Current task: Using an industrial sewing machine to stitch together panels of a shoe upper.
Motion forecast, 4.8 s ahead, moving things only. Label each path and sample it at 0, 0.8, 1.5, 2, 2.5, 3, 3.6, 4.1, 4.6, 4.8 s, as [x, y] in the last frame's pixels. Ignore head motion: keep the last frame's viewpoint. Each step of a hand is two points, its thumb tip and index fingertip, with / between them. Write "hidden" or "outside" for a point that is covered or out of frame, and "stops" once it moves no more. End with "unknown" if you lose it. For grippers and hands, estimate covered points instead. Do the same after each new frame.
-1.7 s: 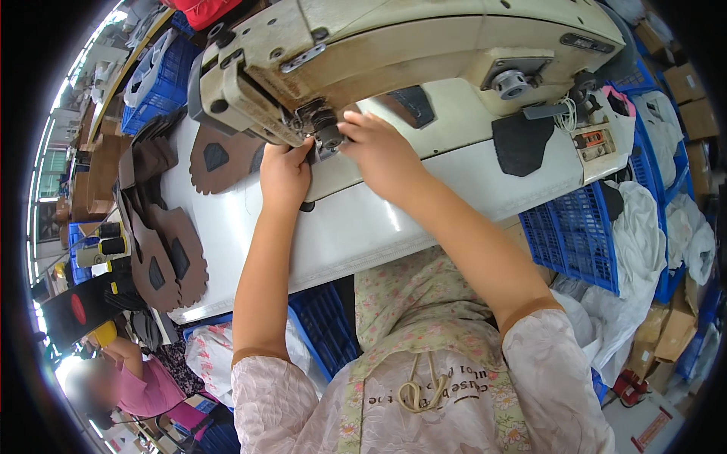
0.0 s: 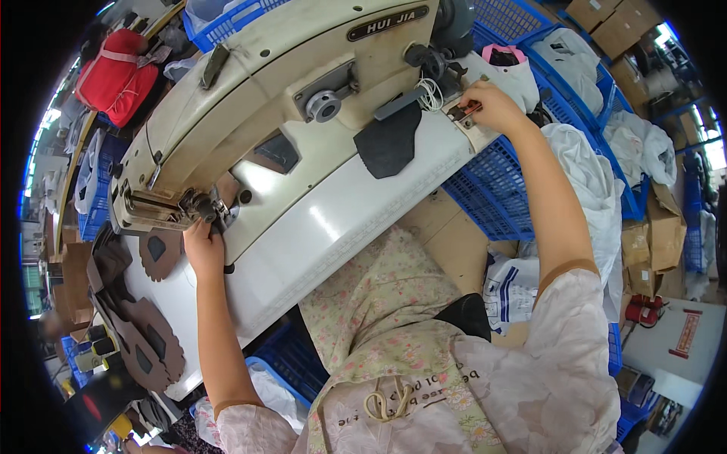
orange-handled thread snips: [465, 112] [210, 270] [213, 254] [238, 266] [216, 229] [246, 293] [272, 339] [391, 198] [474, 106] [474, 106]
brown shoe upper with black patches: [176, 233] [187, 250] [188, 254] [174, 254] [173, 256] [136, 254] [134, 351] [155, 368] [136, 355] [136, 349]
left hand: [210, 232]/[212, 210] [236, 213]/[232, 210] [241, 227]/[227, 210] [205, 233]/[195, 219] [204, 233]/[195, 224] [143, 241]/[143, 236] [120, 388]/[121, 382] [140, 405]/[136, 400] [125, 388]/[122, 381] [129, 396]/[126, 388]
right hand: [472, 110]/[465, 104] [202, 289]/[187, 222] [197, 263]/[188, 248] [211, 255]/[223, 263] [206, 210]/[204, 220] [231, 280]/[230, 284] [284, 338]/[266, 330] [444, 141]/[426, 127] [476, 86]/[467, 80] [447, 30]/[461, 23]

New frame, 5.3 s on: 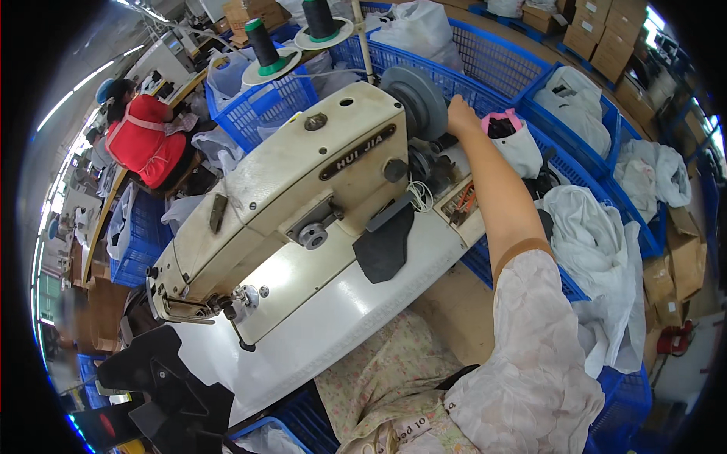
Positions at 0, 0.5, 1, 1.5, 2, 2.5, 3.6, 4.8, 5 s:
brown shoe upper with black patches: [168, 397] [152, 434] [202, 436] [297, 433] [352, 385] [321, 381] [316, 375] [304, 373] [305, 372]
dark gray fabric panel: [448, 108] [509, 104] [257, 444] [294, 356] [356, 329] [275, 342] [279, 316] [270, 310] [269, 310]
left hand: [129, 368]/[132, 362] outside [232, 447]/[225, 442] [218, 445]/[206, 432] [280, 351]/[259, 330] [276, 327]/[260, 310] [273, 334]/[262, 312] unknown
right hand: [424, 116]/[455, 101] [503, 103]/[516, 101] outside/[232, 435] [347, 357]/[327, 360] [388, 319]/[372, 320] [285, 348]/[268, 330] [292, 338]/[280, 312] [284, 332]/[271, 313] [283, 331]/[270, 312]

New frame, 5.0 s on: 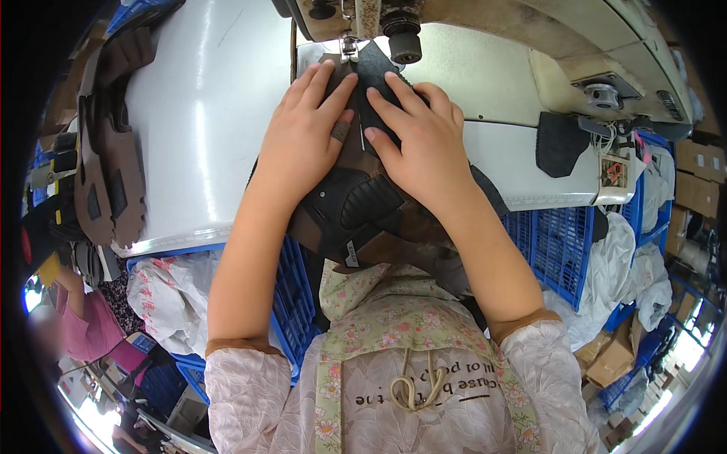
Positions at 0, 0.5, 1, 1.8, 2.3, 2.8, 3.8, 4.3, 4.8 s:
brown shoe upper with black patches: [369, 210] [367, 208] [369, 207] [370, 206] [371, 206] [372, 207] [366, 205] [367, 189] [364, 174]
dark gray fabric panel: [376, 93] [375, 94] [376, 94] [375, 96] [375, 98] [375, 98] [381, 100] [385, 85] [380, 69]
right hand: [373, 133]/[374, 97] [372, 131]/[372, 94] [373, 133]/[374, 97] [369, 134]/[369, 98] [365, 134]/[367, 96] [364, 133]/[364, 102] [375, 160]/[377, 134] [373, 143]/[375, 113] [371, 119]/[371, 94]

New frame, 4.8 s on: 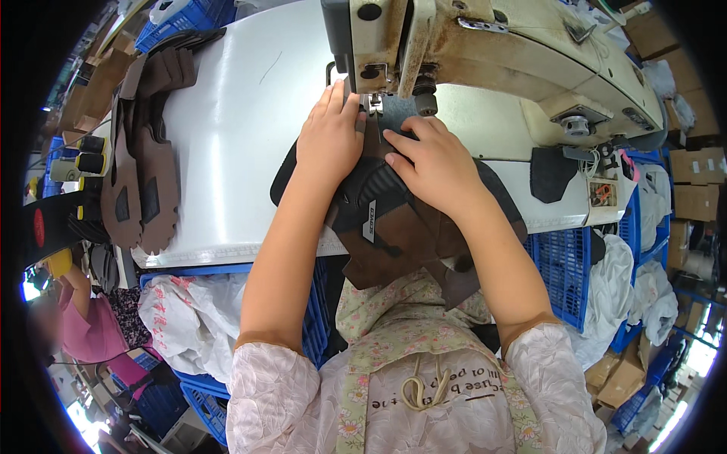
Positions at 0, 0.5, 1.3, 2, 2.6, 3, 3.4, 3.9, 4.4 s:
brown shoe upper with black patches: [384, 207] [385, 196] [387, 189] [383, 177] [351, 176] [337, 172] [325, 161] [335, 151] [325, 148]
dark gray fabric panel: [399, 117] [398, 111] [397, 110] [396, 100] [397, 107] [419, 101] [429, 99] [431, 101] [427, 96]
left hand: [358, 118]/[353, 98] [356, 114]/[350, 106] [346, 103]/[348, 80] [350, 91]/[348, 78] [292, 139]/[289, 110] [291, 114]/[300, 88] [291, 106]/[304, 82] [318, 108]/[317, 94] [383, 179]/[393, 155]
right hand: [391, 159]/[391, 138] [392, 155]/[392, 131] [389, 152]/[388, 125] [390, 137]/[389, 113] [376, 149]/[395, 137] [362, 149]/[391, 143] [371, 145]/[385, 137] [398, 131]/[391, 122] [391, 136]/[389, 121]

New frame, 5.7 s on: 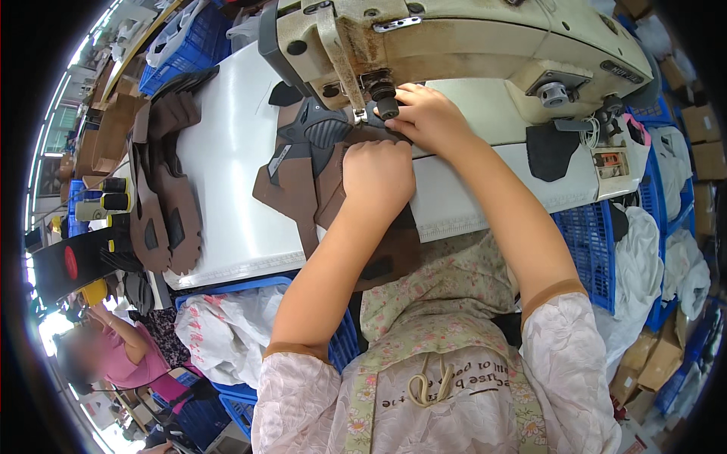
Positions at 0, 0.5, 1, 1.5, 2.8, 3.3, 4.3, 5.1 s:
brown shoe upper with black patches: [324, 165] [325, 158] [326, 161] [308, 153] [285, 142] [280, 135] [283, 122] [281, 116]
dark gray fabric panel: [378, 116] [375, 113] [378, 116] [375, 118] [380, 144] [380, 138] [381, 134] [400, 114]
left hand: [398, 160]/[396, 163] [395, 148]/[391, 151] [399, 154]/[395, 153] [318, 282]/[323, 221] [345, 165]/[350, 135] [332, 162]/[345, 134] [323, 162]/[348, 132] [333, 144]/[342, 133]
right hand: [388, 125]/[381, 113] [386, 117]/[380, 105] [390, 117]/[386, 106] [387, 122]/[382, 111] [395, 159]/[374, 136] [395, 150]/[374, 136] [402, 137]/[377, 124] [404, 147]/[386, 136]

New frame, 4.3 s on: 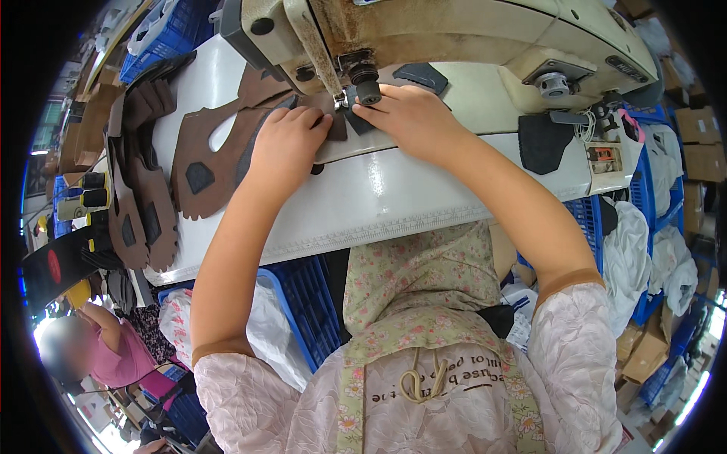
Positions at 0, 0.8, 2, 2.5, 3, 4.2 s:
brown shoe upper with black patches: [259, 108] [258, 101] [254, 99] [254, 92] [255, 88] [249, 84]
dark gray fabric panel: [363, 119] [385, 98] [403, 90] [402, 86] [401, 78] [407, 78]
left hand: [302, 149]/[328, 117] [312, 130]/[322, 118] [311, 127]/[326, 117] [314, 123]/[329, 106] [313, 114]/[327, 99] [323, 105]/[325, 99]
right hand: [387, 123]/[360, 109] [388, 134]/[369, 121] [375, 135]/[372, 127] [371, 127]/[367, 118] [358, 112]/[357, 97] [368, 111]/[363, 104]

